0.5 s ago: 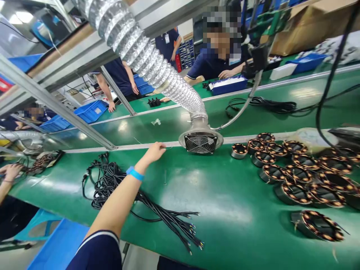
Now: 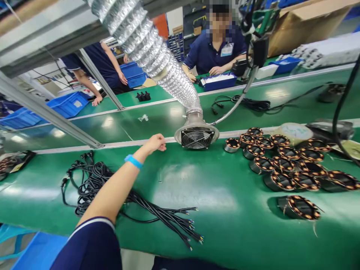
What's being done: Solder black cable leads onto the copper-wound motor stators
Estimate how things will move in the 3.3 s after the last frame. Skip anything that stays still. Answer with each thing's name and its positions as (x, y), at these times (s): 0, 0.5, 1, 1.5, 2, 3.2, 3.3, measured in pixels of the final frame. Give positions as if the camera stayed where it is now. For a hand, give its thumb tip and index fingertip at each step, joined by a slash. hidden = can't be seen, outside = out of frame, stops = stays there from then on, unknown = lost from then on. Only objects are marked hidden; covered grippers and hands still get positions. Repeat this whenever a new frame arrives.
soldering iron: hidden (248, 157) (229, 156) (224, 178) (216, 182) stops
thin solder wire: (127, 135) (107, 154) (111, 154) (130, 151) (129, 154) (150, 145) (150, 145)
copper-wound motor stator: (232, 145) (232, 145) (226, 153) (209, 180) (207, 181) stops
left hand: (168, 141)/(167, 143) (164, 204)/(165, 205) (157, 225)/(161, 210) (175, 208)/(173, 204) (186, 197)/(187, 188) (194, 176)/(194, 181) (197, 179)/(195, 184)

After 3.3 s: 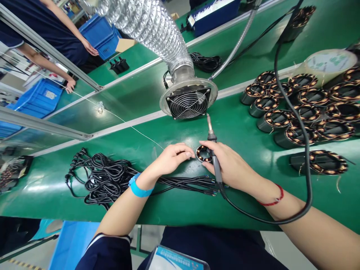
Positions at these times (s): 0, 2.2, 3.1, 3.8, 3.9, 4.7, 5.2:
soldering iron: (215, 154) (228, 148) (232, 147) (231, 147) (231, 145) (233, 173) (208, 169)
thin solder wire: (129, 125) (80, 115) (123, 122) (129, 111) (131, 110) (120, 126) (116, 126)
black power cable: hidden (101, 160) (128, 142) (129, 140) (130, 140) (126, 141) (122, 142)
left hand: (193, 153)/(192, 159) (81, 159)/(93, 155) (154, 173)/(153, 176) (157, 166)/(160, 166) (160, 168)/(166, 166) (184, 174)/(185, 176) (179, 174)/(177, 182)
right hand: (204, 160)/(199, 144) (209, 153)/(213, 131) (214, 148)/(215, 129) (215, 147)/(214, 129) (215, 147)/(215, 129) (208, 176)/(208, 150) (192, 169)/(190, 154)

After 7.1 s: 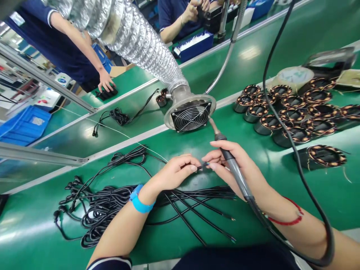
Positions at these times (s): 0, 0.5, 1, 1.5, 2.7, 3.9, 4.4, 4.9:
soldering iron: (229, 160) (225, 160) (223, 163) (227, 159) (249, 194) (226, 167) (219, 167) (219, 165)
thin solder wire: (127, 137) (131, 145) (122, 150) (128, 151) (138, 157) (137, 156) (133, 155) (137, 150)
black power cable: (129, 157) (131, 155) (128, 156) (131, 157) (139, 156) (138, 156) (136, 157) (134, 158)
left hand: (198, 166)/(200, 170) (202, 163)/(198, 173) (204, 169)/(203, 174) (197, 164)/(196, 168) stops
right hand: (209, 163)/(210, 145) (206, 164)/(207, 148) (206, 167)/(206, 153) (217, 159)/(210, 144) (230, 186)/(226, 180) (211, 164)/(204, 149) (207, 167)/(201, 154) (206, 167)/(203, 151)

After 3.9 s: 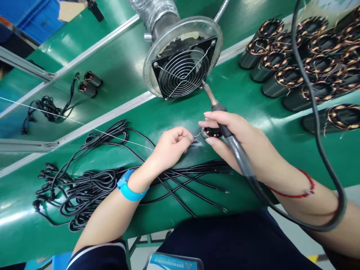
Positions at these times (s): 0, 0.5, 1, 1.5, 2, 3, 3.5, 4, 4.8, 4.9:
soldering iron: (231, 139) (220, 139) (222, 138) (224, 138) (210, 127) (259, 179) (258, 176) (260, 179) (259, 170) (259, 165)
thin solder wire: (107, 134) (100, 132) (104, 126) (103, 129) (104, 130) (114, 134) (116, 136) (114, 135) (117, 137) (118, 136)
copper-wound motor stator: (211, 132) (207, 133) (207, 131) (208, 133) (203, 130) (211, 130) stops
right hand: (209, 137)/(202, 117) (203, 141)/(197, 124) (202, 141)/(200, 120) (212, 139)/(197, 121) (198, 130)/(189, 112) (228, 168)/(228, 162) (226, 167)/(228, 160) (232, 169)/(228, 162) (231, 161)/(228, 149) (229, 154)/(224, 143)

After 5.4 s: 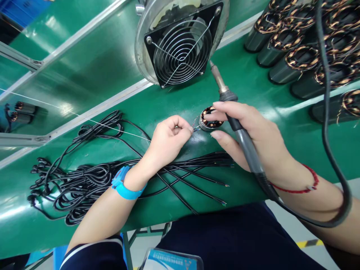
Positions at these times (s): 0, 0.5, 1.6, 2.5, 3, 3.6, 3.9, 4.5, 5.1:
soldering iron: (239, 127) (235, 123) (228, 130) (272, 168) (271, 175) (265, 175) (258, 168) (226, 127) (216, 131)
thin solder wire: (104, 125) (100, 125) (97, 121) (104, 126) (109, 130) (110, 131) (109, 130) (100, 126) (71, 144)
copper-wound motor stator: (211, 119) (210, 118) (206, 119) (210, 118) (210, 118) (210, 118) (210, 118) (207, 119) (207, 129)
left hand: (191, 131)/(190, 133) (191, 131)/(190, 133) (184, 129)/(189, 131) (193, 132)/(192, 132) (193, 133)/(189, 132) (193, 133)/(190, 131) (192, 132)/(189, 131) (192, 132)/(190, 131) (190, 126)/(183, 131)
right hand: (212, 132)/(208, 107) (210, 129)/(207, 105) (214, 131)/(198, 108) (238, 158)/(239, 143) (241, 165)/(237, 160) (236, 165)/(231, 158) (226, 155)/(229, 142) (209, 130)/(197, 113) (203, 132)/(193, 114)

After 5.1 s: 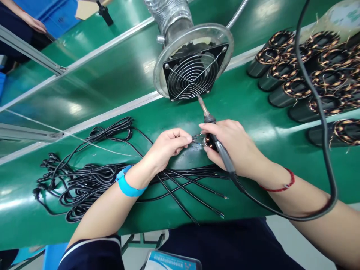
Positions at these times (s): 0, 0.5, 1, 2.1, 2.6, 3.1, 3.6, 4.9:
soldering iron: (218, 144) (223, 140) (227, 140) (228, 140) (241, 139) (283, 148) hidden (273, 122)
thin solder wire: (93, 145) (105, 130) (104, 128) (110, 140) (90, 107) (75, 137) (108, 124) (85, 117)
copper-wound motor stator: (210, 141) (211, 141) (214, 140) (144, 105) stops
left hand: (195, 137)/(188, 141) (203, 141)/(194, 144) (202, 140)/(203, 149) (184, 129)/(178, 128) (194, 163)/(189, 170) (188, 207)/(186, 206) (204, 167)/(203, 169) (201, 139)/(195, 149)
right hand: (206, 144)/(198, 127) (205, 147)/(200, 126) (208, 138)/(204, 125) (210, 141)/(205, 125) (216, 138)/(217, 119) (242, 132)/(241, 113) unknown

